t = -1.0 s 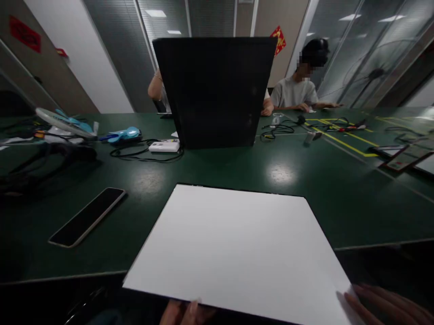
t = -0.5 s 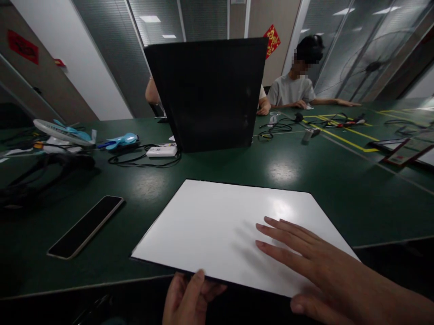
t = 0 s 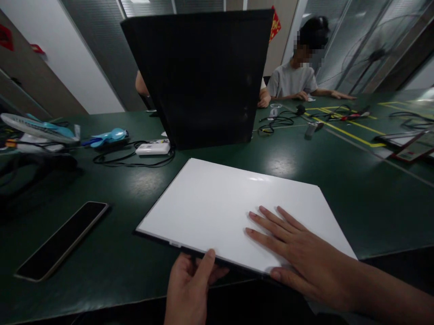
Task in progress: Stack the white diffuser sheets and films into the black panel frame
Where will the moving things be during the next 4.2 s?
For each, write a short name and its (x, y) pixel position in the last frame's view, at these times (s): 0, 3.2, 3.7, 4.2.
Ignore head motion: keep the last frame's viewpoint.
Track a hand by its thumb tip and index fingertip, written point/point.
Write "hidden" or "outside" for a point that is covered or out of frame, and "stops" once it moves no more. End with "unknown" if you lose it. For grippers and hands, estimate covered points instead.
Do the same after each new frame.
black panel frame: (245, 217) hidden (191, 267) (191, 267)
white diffuser sheet: (245, 213) (197, 300) (194, 264) (195, 249)
right hand: (270, 274)/(247, 233) outside/(255, 317) (269, 309)/(244, 293) (322, 238)/(315, 208)

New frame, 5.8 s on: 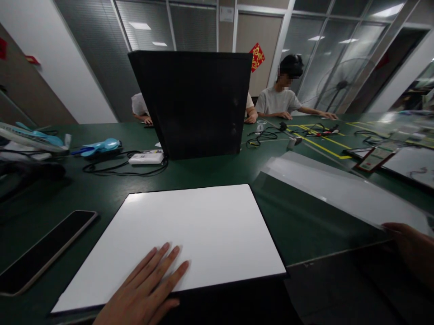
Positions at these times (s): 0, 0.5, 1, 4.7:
translucent film: hidden (263, 199) (185, 235) (204, 225)
translucent film: (353, 188) (353, 188) (353, 188) (307, 194)
left hand: (174, 293)/(190, 265) (171, 290)/(186, 265) (143, 303)/(160, 280) (177, 278)/(190, 250)

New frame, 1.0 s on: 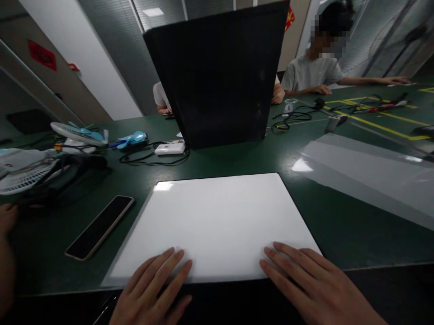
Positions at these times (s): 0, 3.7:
translucent film: (214, 227) (230, 216)
translucent film: (373, 176) (365, 188)
left hand: (177, 285)/(191, 266) (206, 266)/(217, 241)
right hand: (290, 286)/(265, 266) (392, 250)/(384, 218)

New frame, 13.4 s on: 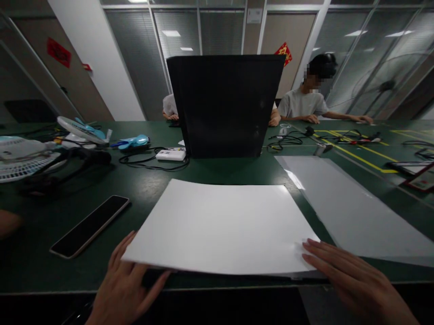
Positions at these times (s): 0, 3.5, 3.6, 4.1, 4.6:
white diffuser sheet: (225, 227) (230, 236) stops
translucent film: (346, 206) (294, 221) (276, 223) (250, 230) (247, 233)
right hand: (333, 274)/(304, 260) (348, 292)/(328, 282) (337, 282)/(321, 282) (329, 275)/(314, 270) (306, 275)/(298, 244)

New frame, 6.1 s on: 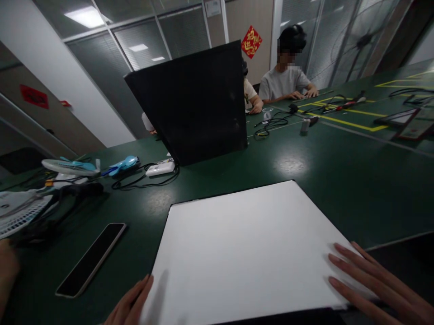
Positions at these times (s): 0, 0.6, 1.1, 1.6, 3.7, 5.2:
black panel frame: hidden hidden (262, 245) (246, 233) hidden hidden
white diffuser sheet: hidden hidden (261, 240) (258, 222) (327, 178) (336, 171)
translucent film: hidden hidden hidden hidden (316, 189) (334, 182)
translucent film: hidden hidden (269, 240) (267, 220) (372, 177) (382, 178)

